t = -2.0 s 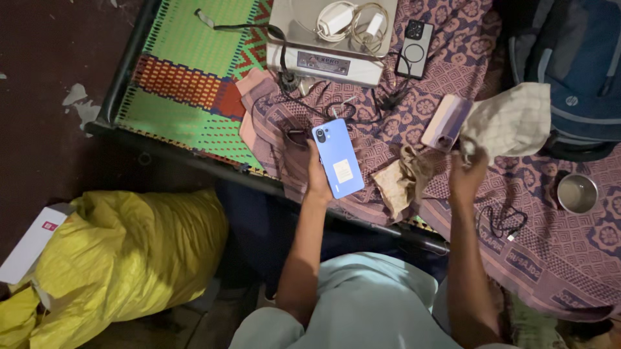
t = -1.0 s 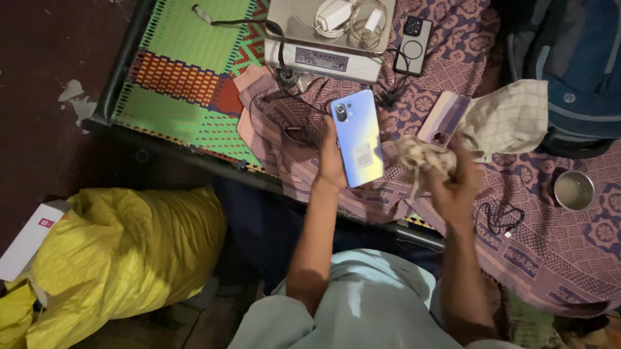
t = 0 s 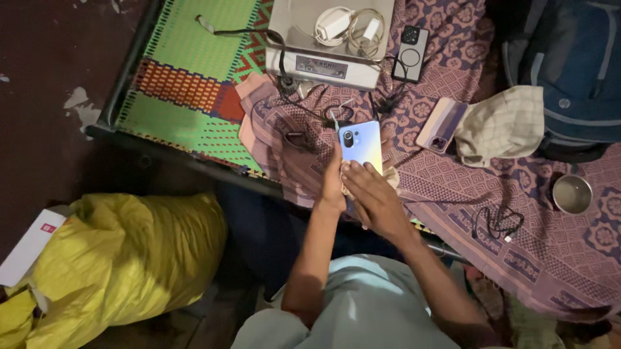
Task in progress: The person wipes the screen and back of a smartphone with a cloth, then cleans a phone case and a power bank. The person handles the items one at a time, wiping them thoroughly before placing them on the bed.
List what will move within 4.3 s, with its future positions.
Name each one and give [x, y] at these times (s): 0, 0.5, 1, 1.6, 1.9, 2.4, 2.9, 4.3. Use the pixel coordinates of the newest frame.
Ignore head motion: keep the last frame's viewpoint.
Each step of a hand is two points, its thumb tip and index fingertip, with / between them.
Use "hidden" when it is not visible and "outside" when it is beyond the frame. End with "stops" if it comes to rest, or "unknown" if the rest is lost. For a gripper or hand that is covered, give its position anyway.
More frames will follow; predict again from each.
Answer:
blue smartphone: [362, 157] [364, 174] [358, 154] [342, 150] [361, 153] [364, 178] [367, 171] [397, 166]
stained beige rag: [384, 180] [403, 173] [359, 183] [348, 181] [365, 161] [368, 155] [379, 152] [434, 151]
left hand: [334, 143]/[375, 137] [343, 147]/[373, 134] [329, 139]/[369, 129] [311, 141]/[345, 121] [335, 140]/[368, 121] [351, 153]/[371, 143] [370, 159]/[376, 146] [362, 162]/[386, 158]
right hand: [353, 195]/[344, 174] [354, 142]/[353, 114] [356, 193]/[357, 168] [347, 199]/[352, 169] [364, 178]/[371, 148] [360, 147]/[353, 131] [385, 124]/[379, 112] [431, 139]/[425, 127]

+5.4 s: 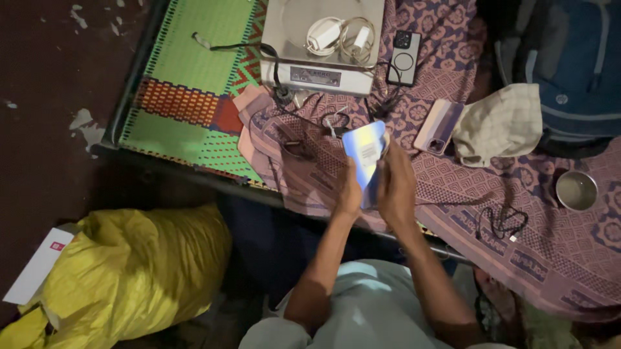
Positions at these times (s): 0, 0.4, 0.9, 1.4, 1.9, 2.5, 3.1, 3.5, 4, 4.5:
blue smartphone: [368, 163] [355, 158] [389, 168] [386, 175] [386, 171] [352, 149] [363, 157] [363, 160] [364, 176] [366, 160]
stained beige rag: [393, 191] [382, 202] [424, 144] [379, 135] [407, 132] [386, 209] [366, 158] [358, 180] [370, 177] [349, 167]
left hand: [349, 158]/[368, 149] [328, 157]/[353, 144] [334, 157]/[380, 161] [365, 162]/[394, 166] [367, 160]/[386, 158] [328, 150]/[353, 139] [352, 157]/[373, 148] [339, 156]/[363, 143] [346, 160]/[376, 150] [326, 156]/[356, 141]
right hand: [383, 162]/[389, 137] [383, 194]/[389, 172] [429, 141]/[417, 130] [395, 145]/[384, 127] [410, 137]/[416, 113] [390, 209]/[390, 188] [355, 174]/[365, 135] [337, 185]/[353, 142] [351, 129]/[367, 90] [332, 173]/[341, 135]

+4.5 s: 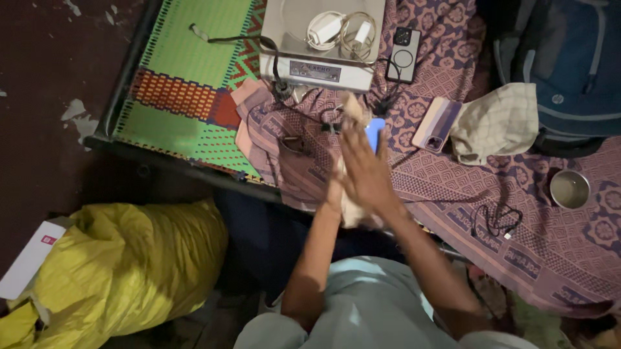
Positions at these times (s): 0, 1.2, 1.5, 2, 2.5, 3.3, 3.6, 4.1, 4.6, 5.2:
blue smartphone: [367, 158] [356, 151] [347, 150] [361, 145] [386, 187] [385, 171] [361, 161] [353, 155] [388, 171] [386, 183]
stained beige rag: [350, 165] [366, 197] [368, 198] [379, 198] [389, 153] [381, 113] [384, 142] [378, 203] [432, 154] [376, 132]
left hand: [328, 153]/[357, 139] [336, 154]/[357, 144] [321, 152]/[341, 136] [330, 161]/[346, 137] [375, 172]/[396, 184] [365, 160]/[386, 158] [337, 154]/[364, 145] [326, 160]/[342, 145] [347, 163]/[381, 170] [377, 164]/[398, 171]
right hand: [333, 170]/[343, 132] [364, 140]/[381, 114] [374, 183]/[383, 165] [396, 164]/[386, 155] [403, 158]/[400, 150] [405, 144]/[409, 122] [384, 174]/[385, 156] [386, 188]/[374, 184] [423, 147]/[414, 142] [398, 152]/[395, 141]

